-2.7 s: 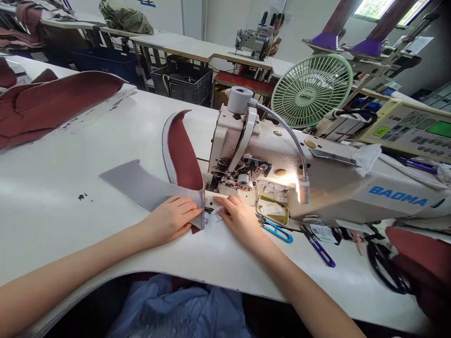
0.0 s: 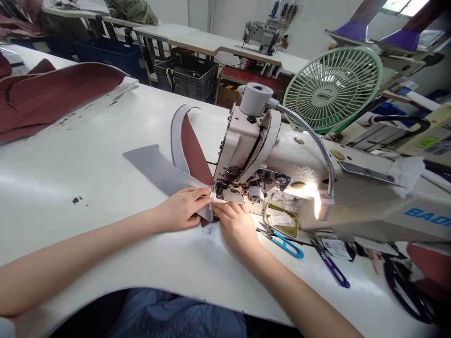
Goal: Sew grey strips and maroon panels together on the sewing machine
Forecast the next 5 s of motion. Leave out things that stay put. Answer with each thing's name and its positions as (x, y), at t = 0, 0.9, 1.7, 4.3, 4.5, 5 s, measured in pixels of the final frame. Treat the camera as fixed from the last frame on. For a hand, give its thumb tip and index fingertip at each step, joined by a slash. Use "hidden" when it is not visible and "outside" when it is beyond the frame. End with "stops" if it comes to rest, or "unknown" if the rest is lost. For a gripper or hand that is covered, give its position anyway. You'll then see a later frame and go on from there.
grey and maroon fabric strip: (171, 178) (180, 172) (186, 159) hidden hidden hidden
left hand: (199, 214)/(214, 200) (207, 207)/(217, 202) (209, 189)/(218, 188) unknown
right hand: (221, 214)/(212, 207) (222, 215)/(215, 210) (222, 210)/(216, 197) unknown

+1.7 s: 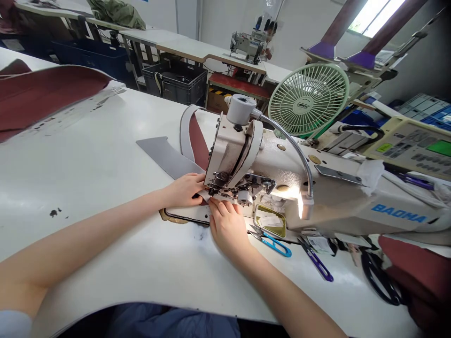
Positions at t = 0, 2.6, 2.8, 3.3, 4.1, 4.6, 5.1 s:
grey and maroon fabric strip: (176, 164) hidden hidden hidden (32, 176) (51, 191) (96, 193)
large maroon stitched panel: hidden hidden hidden hidden (112, 280) (74, 272) (80, 289)

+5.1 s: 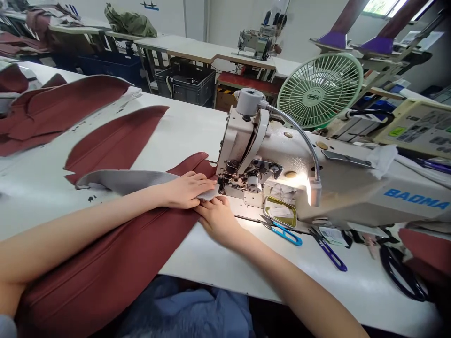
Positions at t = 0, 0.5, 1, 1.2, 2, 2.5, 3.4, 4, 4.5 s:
grey and maroon fabric strip: (125, 181) (132, 192) (133, 183) (132, 184) (141, 188) (143, 188) (149, 179) (151, 174) (152, 173)
large maroon stitched panel: (116, 258) (145, 258) (151, 250) (149, 253) (156, 256) (158, 255) (163, 240) (150, 239) (147, 236)
left hand: (196, 197)/(213, 189) (200, 201)/(213, 187) (200, 195)/(215, 188) (200, 195)/(216, 187) (205, 198)/(219, 190) (203, 199)/(219, 195) (215, 191)/(216, 194) (216, 187)/(215, 191) (216, 182)/(212, 186)
right hand: (202, 213)/(192, 208) (202, 228)/(190, 219) (203, 224)/(192, 216) (204, 226)/(193, 216) (212, 228)/(200, 221) (213, 232)/(206, 221) (218, 222)/(213, 220) (210, 217)/(208, 205) (207, 211)/(207, 196)

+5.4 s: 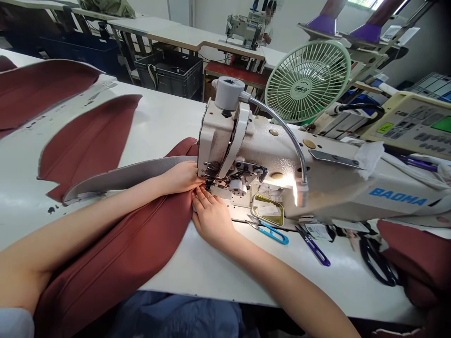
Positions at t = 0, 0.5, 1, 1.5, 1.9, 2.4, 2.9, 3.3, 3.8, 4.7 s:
grey and maroon fabric strip: (125, 176) (125, 176) (122, 178) (115, 197) (119, 196) (109, 214) (107, 212) stops
large maroon stitched panel: (123, 252) (123, 249) (129, 244) (120, 267) (124, 272) (118, 287) (119, 282) (121, 276) (123, 274) (119, 277)
small white label: hidden hidden hidden hidden hidden (203, 209) (202, 205) (203, 203) (203, 204) (200, 199)
left hand: (204, 178)/(201, 182) (203, 181)/(203, 184) (204, 181)/(204, 185) (197, 201)/(197, 206) (193, 199)/(200, 196) (175, 218)/(193, 211) (178, 211)/(196, 202) (178, 213)/(197, 203) stops
right hand: (193, 211)/(193, 194) (191, 212)/(192, 195) (231, 200)/(230, 201) (253, 189)/(251, 188) (232, 201)/(231, 199) (217, 214)/(208, 216) (204, 208)/(200, 201) (203, 207)/(201, 200) (202, 209)/(203, 204) (204, 209)/(196, 204)

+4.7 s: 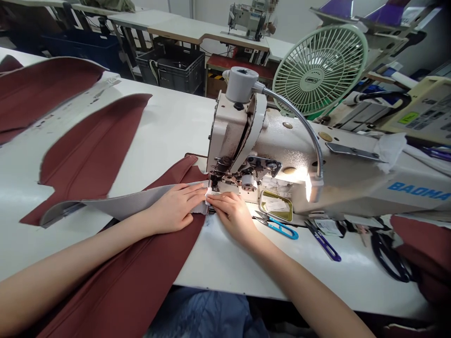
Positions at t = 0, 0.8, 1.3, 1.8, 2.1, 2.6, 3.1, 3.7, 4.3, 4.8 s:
grey and maroon fabric strip: (121, 206) (129, 190) (135, 193) (136, 175) (138, 169) (110, 135) (110, 158) (106, 248) (114, 272) (116, 281)
large maroon stitched panel: (134, 270) (130, 260) (124, 270) (120, 251) (118, 248) (113, 240) (100, 233) (112, 153) (123, 157) (123, 157)
left hand: (189, 209)/(208, 198) (198, 198)/(213, 187) (197, 220)/(210, 206) (196, 198)/(208, 193) (197, 194)/(207, 192) (159, 169)/(173, 158) (62, 142)/(74, 148) (49, 264)/(55, 274) outside unknown
right hand: (213, 205)/(204, 201) (218, 200)/(212, 190) (217, 207)/(213, 205) (219, 199)/(215, 189) (220, 199)/(216, 187) (216, 204)/(209, 192) (182, 221)/(172, 206) (172, 197)/(169, 194) (191, 187)/(174, 183) (190, 190)/(174, 174)

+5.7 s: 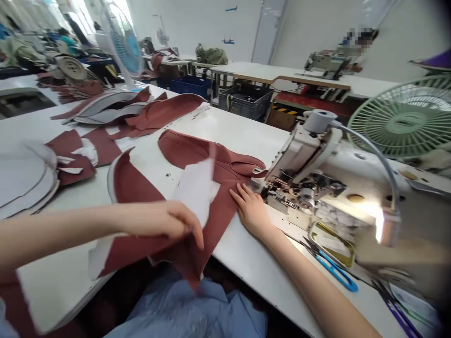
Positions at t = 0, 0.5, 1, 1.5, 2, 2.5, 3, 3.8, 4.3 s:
grey and maroon fabric strip: (141, 192) (141, 192) (155, 178) (154, 189) (167, 193) (177, 230) (175, 226) (178, 232) (192, 241)
large maroon stitched panel: (197, 153) (197, 153) (197, 153) (197, 153) (197, 153) (197, 153) (197, 153) (213, 154) (215, 150)
white-backed maroon panel: (180, 211) (178, 240) (201, 232) (214, 240) (222, 235) (223, 233) (225, 231) (227, 224) (234, 219)
left hand: (174, 235)/(198, 252) (240, 186)/(241, 184) (247, 184)/(250, 185) (254, 193)/(259, 196) (261, 198)/(266, 201) (263, 197)/(261, 201) (254, 202)/(265, 204) (250, 220)/(260, 208) (250, 209)/(260, 217)
right hand: (241, 205)/(232, 193) (237, 213)/(234, 206) (238, 214)/(236, 208) (247, 227)/(244, 222) (252, 231)/(250, 223) (252, 231)/(249, 221) (251, 234)/(249, 229) (242, 252)/(241, 239) (250, 241)/(248, 242)

